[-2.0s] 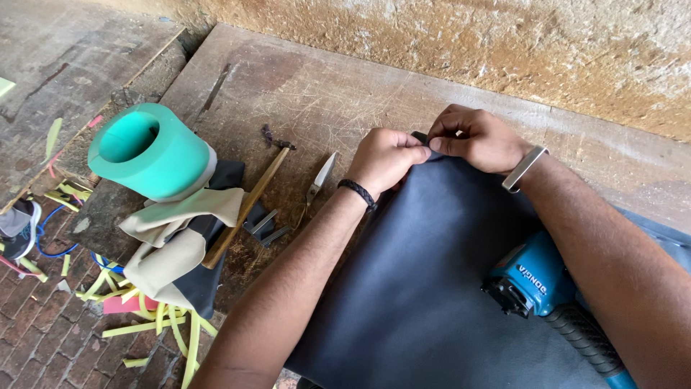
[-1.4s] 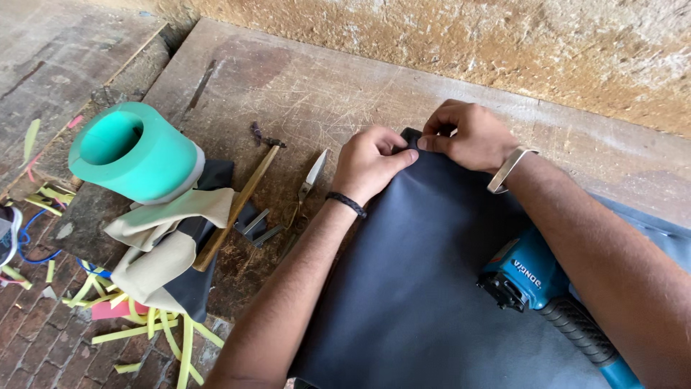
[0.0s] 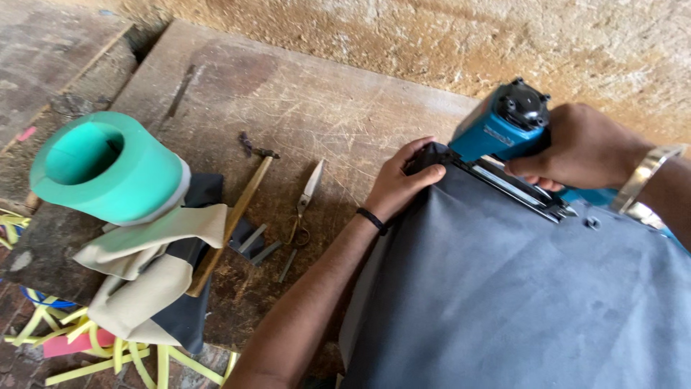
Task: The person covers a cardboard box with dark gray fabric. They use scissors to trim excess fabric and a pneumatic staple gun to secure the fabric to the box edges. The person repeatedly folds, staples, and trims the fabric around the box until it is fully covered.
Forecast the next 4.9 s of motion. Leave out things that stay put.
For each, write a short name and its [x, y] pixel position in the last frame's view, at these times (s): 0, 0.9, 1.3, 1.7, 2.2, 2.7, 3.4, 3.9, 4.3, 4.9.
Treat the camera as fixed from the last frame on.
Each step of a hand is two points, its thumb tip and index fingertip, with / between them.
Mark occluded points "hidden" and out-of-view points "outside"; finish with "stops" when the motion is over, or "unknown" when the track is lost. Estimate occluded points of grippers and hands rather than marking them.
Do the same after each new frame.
dark gray fabric sheet: [518, 297] [531, 301] [566, 326] [569, 354] [566, 359] [539, 325] [558, 315] [550, 293] [554, 249] [558, 248]
blue pneumatic staple gun: [516, 146] [629, 271] [639, 289] [639, 289] [639, 289] [639, 289] [639, 289] [623, 233] [512, 348] [499, 364]
left hand: [443, 172]/[433, 140] [432, 195]/[427, 168] outside/[369, 343] outside outside outside outside outside outside outside
right hand: [506, 172]/[533, 173] [611, 306]/[656, 255] outside outside outside [457, 254]/[467, 199] [414, 327]/[432, 260] [604, 279]/[661, 249] outside outside

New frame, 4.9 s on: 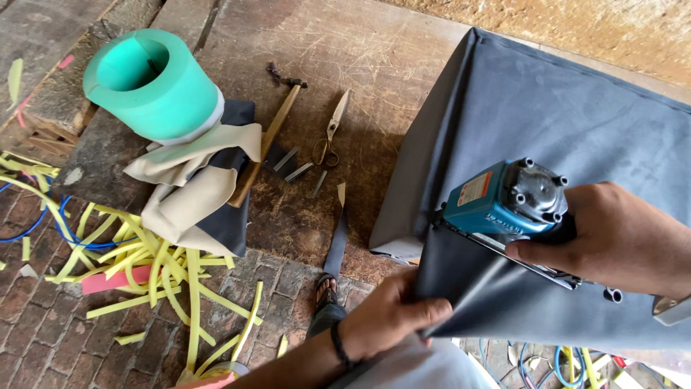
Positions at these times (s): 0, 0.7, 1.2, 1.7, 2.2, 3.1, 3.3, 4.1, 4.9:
dark gray fabric sheet: [567, 146] [544, 205] [542, 202] [553, 208] [557, 225] [539, 213] stops
blue pneumatic staple gun: [516, 214] [556, 54] [535, 60] [523, 94] [518, 141] [610, 207] [595, 231] outside [637, 348]
large metal scissors: [331, 130] [331, 130] [331, 130] [331, 130] [331, 130] [331, 130] [337, 126] [342, 87] outside
left hand: [443, 313]/[441, 311] [485, 203]/[474, 145] [461, 177]/[460, 134] [449, 173]/[419, 130] [422, 220]/[413, 176] [333, 188]/[324, 174] [337, 162]/[324, 148] [320, 124]/[327, 119] outside
right hand: [516, 257]/[559, 259] [544, 87]/[564, 88] [525, 89]/[540, 93] [511, 127]/[531, 127] [507, 178]/[524, 169] [589, 232]/[608, 212] [603, 258]/[605, 212] outside outside

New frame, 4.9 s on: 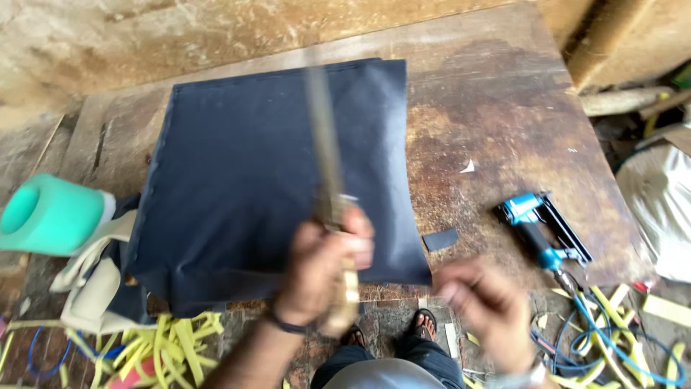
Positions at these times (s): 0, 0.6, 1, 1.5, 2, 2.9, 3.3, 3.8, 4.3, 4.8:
dark gray fabric sheet: [275, 178] [275, 178] [285, 183] [280, 192] [277, 183] [272, 189] [271, 185] [275, 187] [280, 182] [305, 207]
large metal scissors: [333, 205] outside outside [422, 378] [426, 322] [419, 233] [406, 209] [394, 170] [384, 108] [440, 211]
long strip of dark gray fabric: hidden hidden hidden hidden [430, 290] [461, 255] [459, 229] [467, 211] [477, 186] [407, 140]
left hand: [352, 242]/[352, 236] outside [440, 321]/[453, 301] [468, 335]/[478, 321] [475, 341]/[480, 330] [562, 335]/[562, 327] [575, 331]/[573, 323] [628, 351]/[631, 343] [663, 338]/[684, 331] [352, 71]/[349, 58]
right hand: [452, 284]/[447, 271] outside outside outside outside [404, 293]/[408, 310] [385, 242]/[394, 270] [378, 192]/[385, 212] [369, 143]/[381, 162] [429, 224]/[445, 244]

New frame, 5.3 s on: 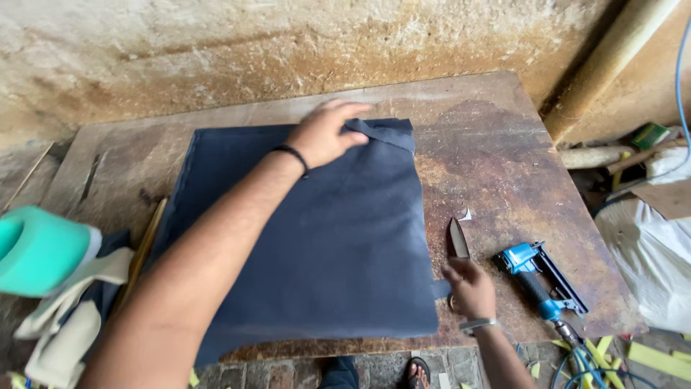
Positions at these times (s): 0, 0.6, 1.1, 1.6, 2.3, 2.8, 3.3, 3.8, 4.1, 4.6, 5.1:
dark gray fabric sheet: [313, 238] [318, 243] [303, 237] [304, 231] [318, 243] [285, 213] [270, 220] [270, 219] [272, 217] [280, 217] [303, 228]
blue pneumatic staple gun: [540, 278] [540, 278] [540, 278] [540, 278] [540, 278] [535, 270] [517, 183] [432, 95] [433, 93] [490, 141] [527, 250]
large metal scissors: [458, 251] hidden hidden hidden hidden [465, 263] stops
long strip of dark gray fabric: [378, 133] [324, 118] stops
left hand: [356, 137]/[357, 114] [395, 135]/[399, 127] [384, 133]/[404, 128] [397, 134]/[397, 132] [387, 148]/[387, 138] [395, 153]/[392, 125] [394, 148]/[393, 128] [394, 149]/[395, 128] [396, 148]/[397, 132] [388, 142]/[397, 132] [392, 169]/[415, 164]
right hand: [446, 264]/[452, 257] [397, 142]/[415, 138] [408, 137]/[430, 134] [384, 140]/[401, 155] [398, 152]/[409, 164] [530, 304]/[548, 297] [511, 199]/[516, 192] [459, 115]/[473, 105] [460, 113]/[472, 103] [494, 161]/[495, 147] [506, 263]/[513, 251]

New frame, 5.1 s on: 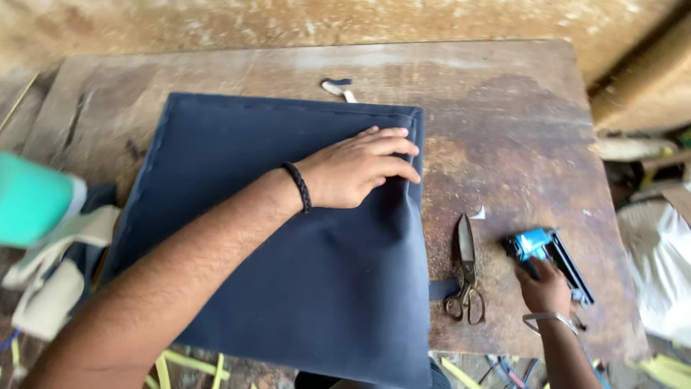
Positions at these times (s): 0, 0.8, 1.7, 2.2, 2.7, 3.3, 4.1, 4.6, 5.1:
dark gray fabric sheet: [286, 238] [284, 273] [285, 243] [296, 240] [283, 233] [276, 235] [262, 241] [268, 233] [267, 231]
blue pneumatic staple gun: [543, 259] [574, 289] [574, 289] [574, 289] [554, 254] [529, 240] [456, 332] [517, 242] [450, 115]
left hand: [390, 182]/[418, 179] [403, 247]/[400, 237] [405, 276]/[414, 221] [414, 354]/[412, 286] [414, 367]/[401, 285] [410, 369]/[391, 283] [409, 374]/[373, 282] [406, 343]/[365, 244] [419, 254]/[395, 189]
right hand: [517, 270]/[527, 257] outside outside [404, 373]/[393, 369] [520, 267]/[531, 253] [518, 255]/[542, 234] [493, 352]/[512, 333] [532, 284]/[560, 261] [461, 135]/[471, 132]

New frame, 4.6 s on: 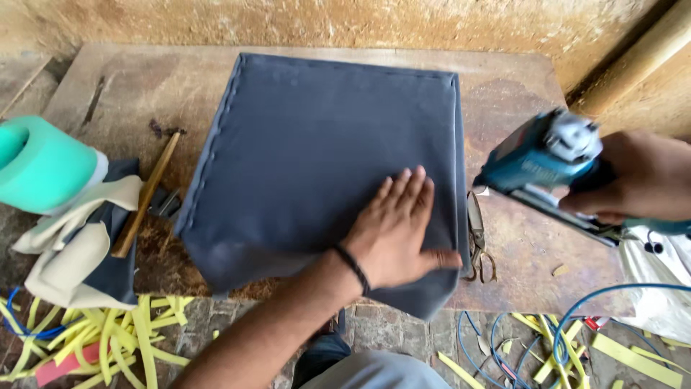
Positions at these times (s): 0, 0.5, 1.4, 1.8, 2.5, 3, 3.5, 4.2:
dark gray fabric sheet: [329, 162] [318, 171] [329, 163] [339, 161] [348, 165] [347, 175] [362, 182] [345, 177]
blue pneumatic staple gun: [551, 173] [505, 70] [504, 116] [513, 147] [524, 215] [572, 216] [564, 256] [564, 256]
large metal scissors: [477, 240] [477, 240] [477, 240] [477, 240] [477, 240] [477, 240] [477, 240] [518, 293]
left hand: [454, 252]/[421, 172] [461, 192]/[444, 137] [480, 243]/[449, 184] [491, 272]/[451, 212] [462, 297]/[463, 273] [403, 302]/[404, 299] [435, 320]/[425, 302] [425, 294]/[423, 294]
right hand: [559, 211]/[581, 195] [504, 96]/[511, 96] [515, 143]/[523, 138] [520, 175]/[530, 170] [544, 237]/[557, 226] [556, 223]/[558, 217] [506, 259]/[517, 247] [520, 306]/[539, 319]

